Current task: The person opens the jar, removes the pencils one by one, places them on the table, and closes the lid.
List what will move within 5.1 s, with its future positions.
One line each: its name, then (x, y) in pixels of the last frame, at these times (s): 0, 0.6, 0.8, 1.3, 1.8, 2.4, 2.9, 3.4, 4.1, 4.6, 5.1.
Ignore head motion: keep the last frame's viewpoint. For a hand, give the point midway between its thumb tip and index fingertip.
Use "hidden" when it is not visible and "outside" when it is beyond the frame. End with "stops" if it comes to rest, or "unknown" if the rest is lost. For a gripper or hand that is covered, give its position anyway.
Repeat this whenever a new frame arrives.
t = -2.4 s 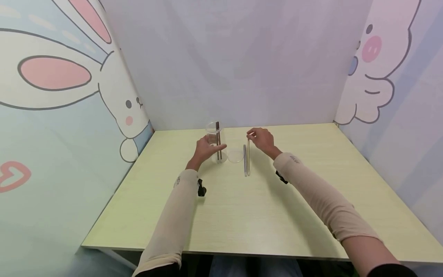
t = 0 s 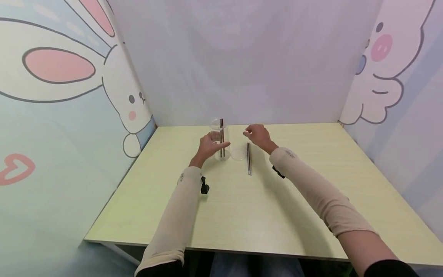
red pencil: (224, 138) (224, 138) (224, 138) (224, 138) (223, 139) (223, 140) (223, 139) (224, 139) (222, 136) (225, 131) (226, 125)
right hand: (245, 132) (230, 115) (225, 115) (221, 119) (218, 121) (218, 121) (219, 121) (220, 121) (219, 116) (222, 109) (224, 103)

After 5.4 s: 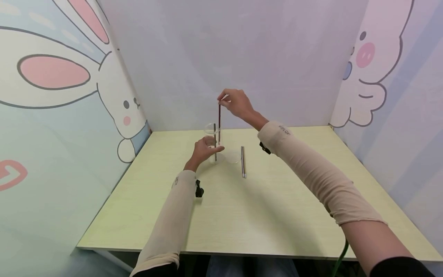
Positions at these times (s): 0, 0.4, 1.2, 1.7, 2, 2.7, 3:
red pencil: (219, 123) (220, 117) (223, 105) (226, 100) (233, 104) (245, 122) (247, 129)
right hand: (218, 101) (220, 94) (224, 79) (228, 74) (234, 77) (245, 98) (247, 106)

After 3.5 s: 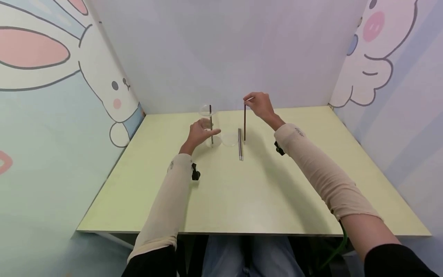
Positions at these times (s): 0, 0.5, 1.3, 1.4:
red pencil: (245, 123) (245, 123) (243, 134) (243, 136)
right hand: (244, 99) (244, 99) (242, 111) (242, 113)

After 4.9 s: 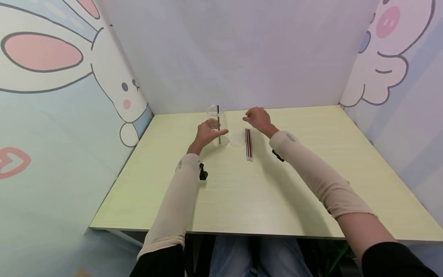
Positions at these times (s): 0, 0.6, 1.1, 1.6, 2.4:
right hand: (245, 116) (232, 104) (219, 101) (216, 104) (217, 105)

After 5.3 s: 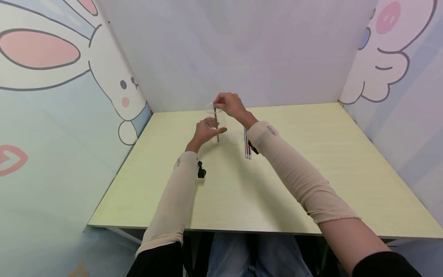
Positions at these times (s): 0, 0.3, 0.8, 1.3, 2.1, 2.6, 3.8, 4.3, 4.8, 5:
black pencil: (217, 124) (217, 124) (217, 124) (220, 118) (221, 102) (220, 91) (241, 93) (250, 111) (253, 121) (253, 122)
right hand: (214, 104) (213, 104) (214, 103) (216, 96) (218, 75) (219, 61) (242, 64) (250, 85) (253, 97) (253, 98)

